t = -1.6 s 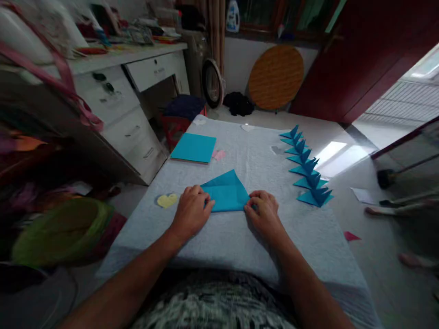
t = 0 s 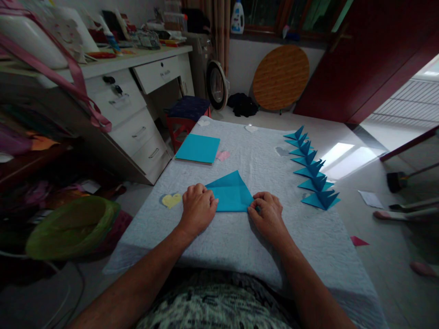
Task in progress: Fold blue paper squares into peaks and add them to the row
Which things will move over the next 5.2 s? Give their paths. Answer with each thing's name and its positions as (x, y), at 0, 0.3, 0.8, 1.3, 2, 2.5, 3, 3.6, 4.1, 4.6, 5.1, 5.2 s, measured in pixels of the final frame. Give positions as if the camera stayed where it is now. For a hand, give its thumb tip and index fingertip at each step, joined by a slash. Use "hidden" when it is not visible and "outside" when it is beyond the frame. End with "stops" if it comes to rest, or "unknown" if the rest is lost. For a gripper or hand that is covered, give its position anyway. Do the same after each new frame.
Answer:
left hand: (216, 199)/(212, 204) (215, 199)/(212, 198) (221, 204)/(223, 209) (237, 242)/(238, 211) (239, 245)/(241, 213) (240, 247)/(241, 213) (239, 244)/(240, 213) (236, 237)/(240, 220) (235, 235)/(241, 217) (237, 236)/(239, 212) (238, 240)/(244, 213) (239, 241)/(244, 213)

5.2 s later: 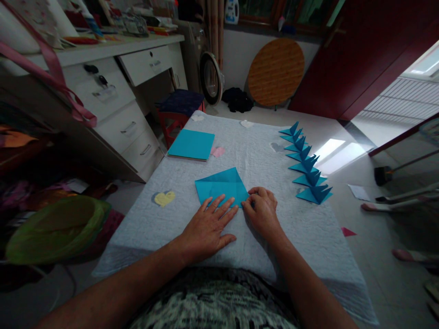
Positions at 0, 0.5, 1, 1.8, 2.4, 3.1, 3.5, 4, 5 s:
left hand: (234, 237)/(239, 209) (236, 238)/(239, 208) (244, 240)/(242, 208) (244, 240)/(242, 208) (244, 239)/(242, 208) (244, 239)/(242, 208) (234, 236)/(227, 203) (215, 235)/(210, 209) (203, 219)/(202, 198)
right hand: (245, 200)/(246, 208) (246, 200)/(246, 207) (250, 202)/(250, 208) (248, 204)/(253, 199) (253, 201)/(254, 197) (247, 205)/(244, 202) (240, 211)/(234, 212) (216, 227)/(216, 205) (267, 207)/(262, 210)

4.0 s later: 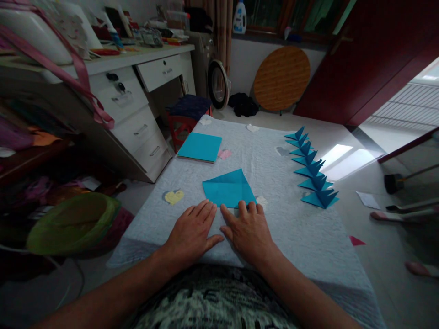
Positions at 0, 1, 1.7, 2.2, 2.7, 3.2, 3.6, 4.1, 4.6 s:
creased blue paper square: (230, 190) (232, 192) (239, 191) (239, 192) (238, 194) (237, 196) stops
left hand: (221, 235)/(216, 209) (210, 218)/(209, 198) (218, 202)/(225, 203) (215, 202)/(219, 202) (221, 209)/(221, 214) (212, 208)/(215, 208) (209, 204)/(211, 204) (212, 211)/(215, 213) (213, 211)/(215, 214)
right hand: (222, 226)/(222, 205) (272, 209)/(267, 212) (255, 210)/(251, 198) (248, 227)/(235, 212) (243, 221)/(235, 216) (238, 222)/(235, 226) (243, 208)/(241, 213) (241, 219)/(239, 221) (229, 235)/(226, 212)

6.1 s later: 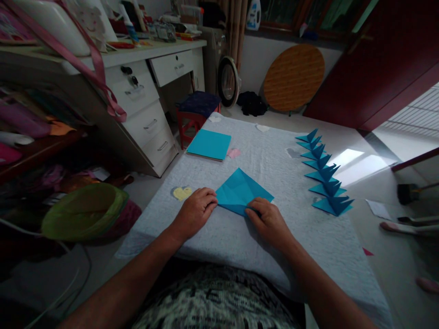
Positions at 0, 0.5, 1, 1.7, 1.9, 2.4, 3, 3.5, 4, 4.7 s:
left hand: (216, 203)/(218, 206) (216, 200)/(215, 201) (215, 200)/(214, 201) (238, 235)/(241, 211) (238, 237)/(241, 210) (238, 236)/(242, 211) (238, 237)/(240, 211) (238, 237)/(241, 211) (237, 237)/(242, 211) (237, 233)/(238, 209)
right hand: (247, 209)/(247, 217) (247, 206)/(249, 212) (250, 203)/(252, 210) (253, 202)/(252, 207) (254, 202)/(253, 207) (255, 201)/(255, 207) (257, 203)/(257, 201) (254, 204)/(257, 199) (254, 205)/(257, 200) (241, 216)/(235, 213)

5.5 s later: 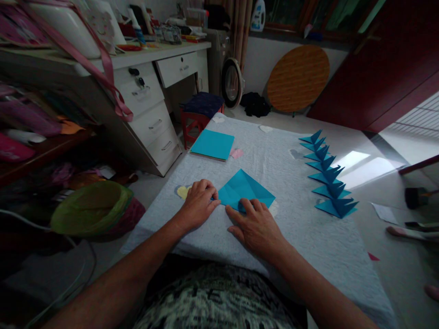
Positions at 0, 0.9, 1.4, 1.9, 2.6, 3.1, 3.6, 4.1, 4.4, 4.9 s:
left hand: (219, 201)/(216, 200) (211, 195)/(209, 197) (210, 202)/(213, 198) (214, 200)/(213, 199) (214, 198)/(213, 199) (212, 197)/(210, 199) (209, 205)/(218, 197) (213, 214)/(216, 204) stops
right hand: (229, 229)/(226, 208) (220, 230)/(219, 207) (219, 228)/(219, 204) (224, 222)/(223, 208) (216, 227)/(217, 204) stops

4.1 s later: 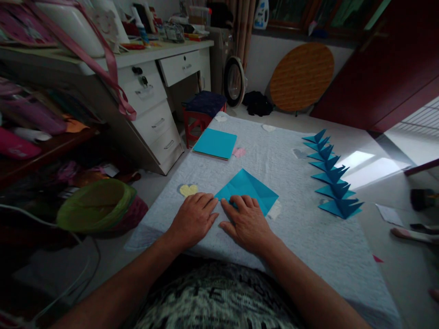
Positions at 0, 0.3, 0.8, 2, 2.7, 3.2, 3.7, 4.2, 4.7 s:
left hand: (215, 212)/(219, 203) (215, 212)/(220, 201) (215, 212)/(218, 202) (227, 222)/(229, 202) (229, 223)/(234, 206) (228, 225)/(230, 205) (228, 226)/(229, 204) (229, 225)/(235, 205) (232, 230)/(232, 203)
right hand: (219, 224)/(221, 201) (218, 225)/(220, 201) (218, 224)/(220, 201) (225, 224)/(230, 202) (230, 237)/(233, 209) (222, 231)/(229, 209) (235, 233)/(239, 210) (254, 236)/(253, 217) (266, 235)/(265, 219)

